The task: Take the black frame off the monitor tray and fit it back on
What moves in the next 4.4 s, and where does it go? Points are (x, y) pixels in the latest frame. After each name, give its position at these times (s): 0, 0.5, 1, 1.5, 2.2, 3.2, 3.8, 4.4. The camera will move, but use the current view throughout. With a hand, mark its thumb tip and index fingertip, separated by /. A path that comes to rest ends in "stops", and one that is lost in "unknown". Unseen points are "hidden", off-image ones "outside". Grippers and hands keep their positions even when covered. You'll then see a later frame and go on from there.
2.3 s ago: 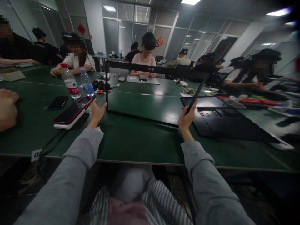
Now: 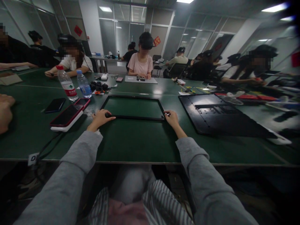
black rectangular monitor frame: (133, 107) (131, 106) (131, 106) (131, 107) (134, 100) (132, 94) (135, 101) (136, 105)
black plastic monitor tray: (216, 114) (216, 114) (216, 114) (216, 114) (216, 113) hidden (136, 106) (136, 106)
left hand: (117, 117)/(111, 116) (116, 116)/(111, 116) (117, 117)/(112, 116) (117, 118)/(113, 116) (115, 113)/(111, 112) (112, 110)/(108, 109) (119, 116)/(114, 114) (121, 122)/(116, 119)
right hand: (166, 114)/(163, 113) (165, 114)/(163, 111) (164, 115)/(163, 111) (164, 115)/(162, 111) (229, 122)/(252, 126) unknown

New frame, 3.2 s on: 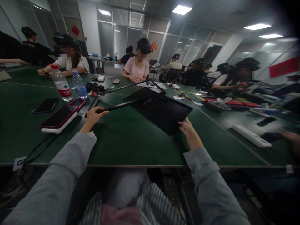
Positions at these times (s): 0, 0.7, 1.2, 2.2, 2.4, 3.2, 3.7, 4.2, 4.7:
black rectangular monitor frame: (129, 96) (132, 103) (133, 107) (132, 107) (131, 108) (132, 109) (132, 111) (134, 113) (134, 114)
black plastic monitor tray: hidden (133, 108) (133, 108) (132, 108) (131, 108) (132, 110) (132, 111) (134, 113) (134, 114)
left hand: (109, 111)/(104, 110) (115, 117)/(110, 115) (117, 123)/(113, 121) (101, 109)/(98, 107) unknown

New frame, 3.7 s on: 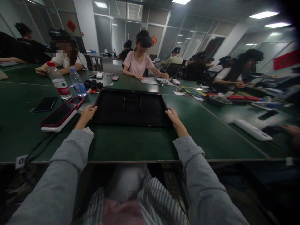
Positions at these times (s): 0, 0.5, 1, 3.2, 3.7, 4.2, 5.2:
black rectangular monitor frame: (131, 108) (133, 110) (134, 111) (170, 90) (134, 97) (127, 106) (128, 108)
black plastic monitor tray: (131, 108) (133, 110) (134, 111) (204, 112) stops
right hand: (164, 110)/(165, 107) (166, 108)/(165, 106) (166, 110)/(166, 105) (181, 105)/(189, 97) (172, 104)/(177, 98) unknown

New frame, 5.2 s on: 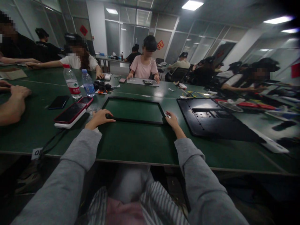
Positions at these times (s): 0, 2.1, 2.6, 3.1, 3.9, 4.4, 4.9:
black rectangular monitor frame: (134, 110) (138, 94) (140, 103) (142, 104) (137, 107) (136, 107) (139, 112)
black plastic monitor tray: (212, 118) (212, 118) (212, 118) (212, 118) (137, 108) (136, 107) (139, 112)
left hand: (116, 119)/(112, 116) (112, 110)/(108, 108) (117, 113)/(112, 110) (118, 115)/(114, 112) (105, 108)/(102, 108) (103, 106)/(103, 105) (107, 106)/(106, 107)
right hand: (165, 118)/(165, 111) (190, 102)/(201, 93) (170, 111)/(173, 108) (172, 116)/(172, 110) (168, 116)/(169, 112) (166, 115)/(169, 110) (170, 114)/(170, 110)

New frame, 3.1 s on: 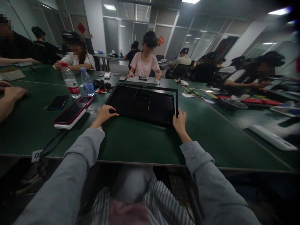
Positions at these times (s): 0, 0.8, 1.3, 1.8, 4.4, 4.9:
black rectangular monitor frame: (143, 103) (138, 106) (138, 106) (140, 110) (156, 90) (143, 104)
black plastic monitor tray: (142, 105) (138, 107) (138, 106) (140, 111) (217, 115) (217, 115)
left hand: (118, 114)/(115, 112) (105, 107)/(102, 107) (103, 106)/(103, 105) (107, 106)/(106, 106) (108, 103)/(102, 100) (112, 107)/(111, 104)
right hand: (174, 114)/(175, 108) (170, 114)/(172, 110) (168, 113)/(171, 108) (172, 112)/(172, 108) (191, 108)/(201, 99) (175, 113)/(178, 106)

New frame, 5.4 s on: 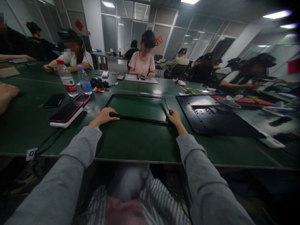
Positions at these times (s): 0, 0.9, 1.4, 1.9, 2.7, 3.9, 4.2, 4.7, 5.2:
black rectangular monitor frame: (138, 108) (135, 100) (133, 71) (134, 70) (139, 103) (140, 101) stops
black plastic monitor tray: (211, 114) (211, 114) (213, 113) (178, 103) (140, 105) (140, 101) stops
left hand: (119, 118)/(115, 114) (116, 111)/(111, 110) (108, 101)/(105, 104) (110, 101)/(105, 104) (118, 114)/(112, 111) (122, 113)/(118, 111) (114, 103)/(110, 99) (111, 102)/(109, 101) (110, 102)/(109, 100)
right hand: (167, 114)/(168, 110) (195, 114)/(205, 108) (209, 128)/(229, 134) (183, 116)/(199, 111) (172, 110)/(173, 107) (167, 104)/(169, 101) stops

